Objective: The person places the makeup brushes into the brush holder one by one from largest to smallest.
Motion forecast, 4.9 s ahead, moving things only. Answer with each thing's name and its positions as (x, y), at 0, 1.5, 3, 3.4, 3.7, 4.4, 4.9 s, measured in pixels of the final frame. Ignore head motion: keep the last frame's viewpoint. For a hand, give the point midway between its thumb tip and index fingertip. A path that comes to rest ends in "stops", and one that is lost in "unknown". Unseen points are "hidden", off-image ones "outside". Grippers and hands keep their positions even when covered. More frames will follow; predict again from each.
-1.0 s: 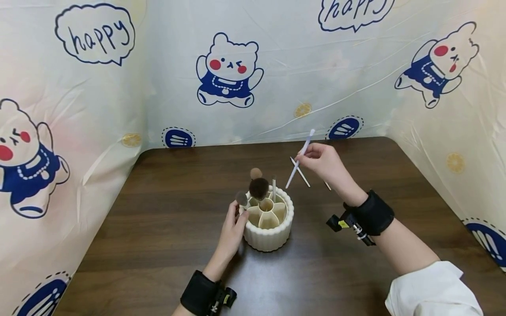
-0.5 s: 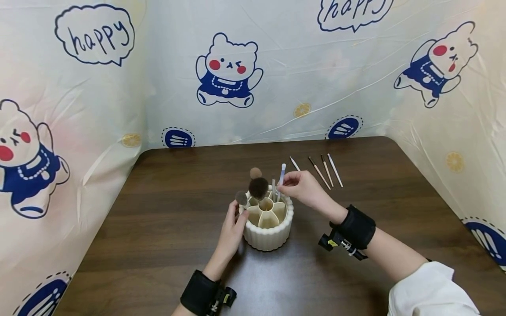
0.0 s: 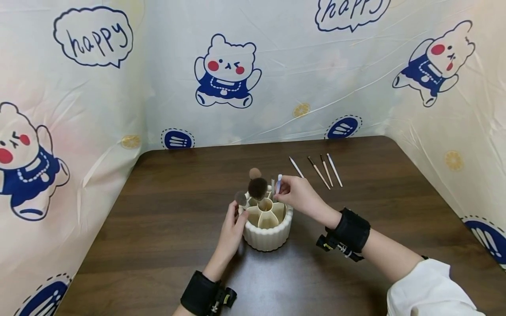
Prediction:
right hand: (269, 196) (266, 201) (283, 193) (281, 197) (279, 194) (279, 199) (279, 204)

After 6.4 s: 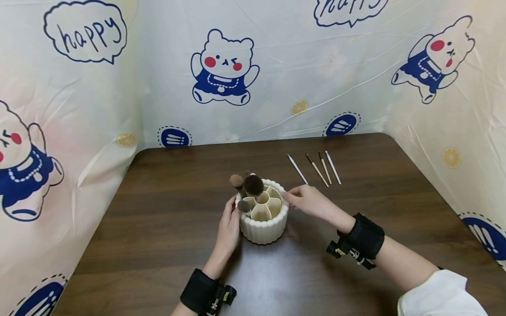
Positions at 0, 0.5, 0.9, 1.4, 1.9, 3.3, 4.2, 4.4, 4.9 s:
pink brush with brown tip: (317, 170) (317, 170) (317, 170) (309, 163) (310, 165) (295, 156) (271, 189) stops
right hand: (277, 194) (300, 153) (309, 156) (303, 160) (308, 161) (293, 145) (266, 190) (266, 188) (267, 185)

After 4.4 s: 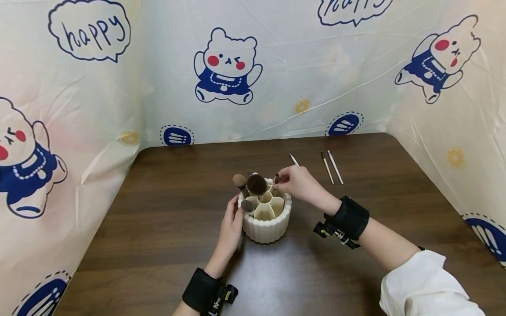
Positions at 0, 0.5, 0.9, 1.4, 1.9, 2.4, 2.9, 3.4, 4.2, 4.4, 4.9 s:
medium lavender makeup brush: (335, 167) (335, 167) (335, 167) (335, 167) (335, 167) (332, 161) (332, 162) (333, 166) (314, 151) (302, 155) (281, 177)
right hand: (268, 187) (270, 184) (271, 173) (308, 143) (328, 152) (328, 159) (328, 163) (328, 166) (307, 143) (295, 147) (274, 175)

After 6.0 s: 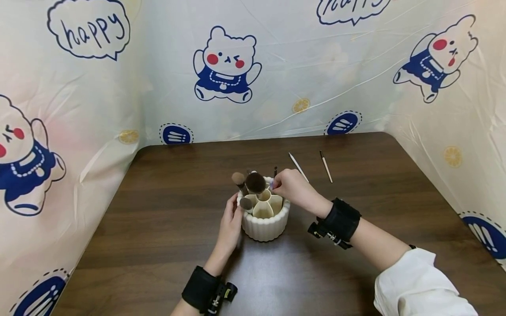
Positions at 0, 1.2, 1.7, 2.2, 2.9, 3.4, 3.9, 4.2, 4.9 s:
right hand: (266, 193) (278, 191) (275, 186) (274, 190) (277, 180) (309, 156) (319, 162) stops

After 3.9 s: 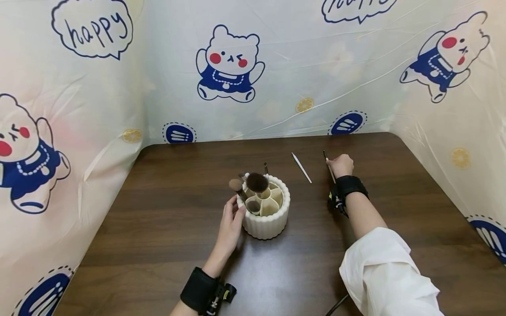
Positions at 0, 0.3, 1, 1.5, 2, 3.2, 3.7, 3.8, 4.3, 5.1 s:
slim pink brush with dark tip: (330, 166) (329, 166) (331, 164) (319, 146) (298, 158) (276, 192) stops
right hand: (323, 163) (322, 165) (325, 164) (312, 146) (290, 159) (269, 198) (268, 199) (268, 199) (268, 202) (273, 202)

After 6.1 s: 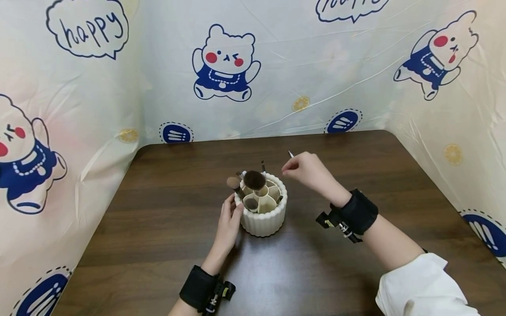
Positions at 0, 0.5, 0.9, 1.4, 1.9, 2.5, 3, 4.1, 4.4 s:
thin lavender makeup brush: (293, 156) (293, 156) (293, 156) (294, 160) (291, 159) (294, 160) (298, 156) hidden (280, 198)
right hand: (276, 173) (294, 150) (293, 154) (287, 154) (285, 158) (290, 158) (292, 147) (291, 172) (275, 193)

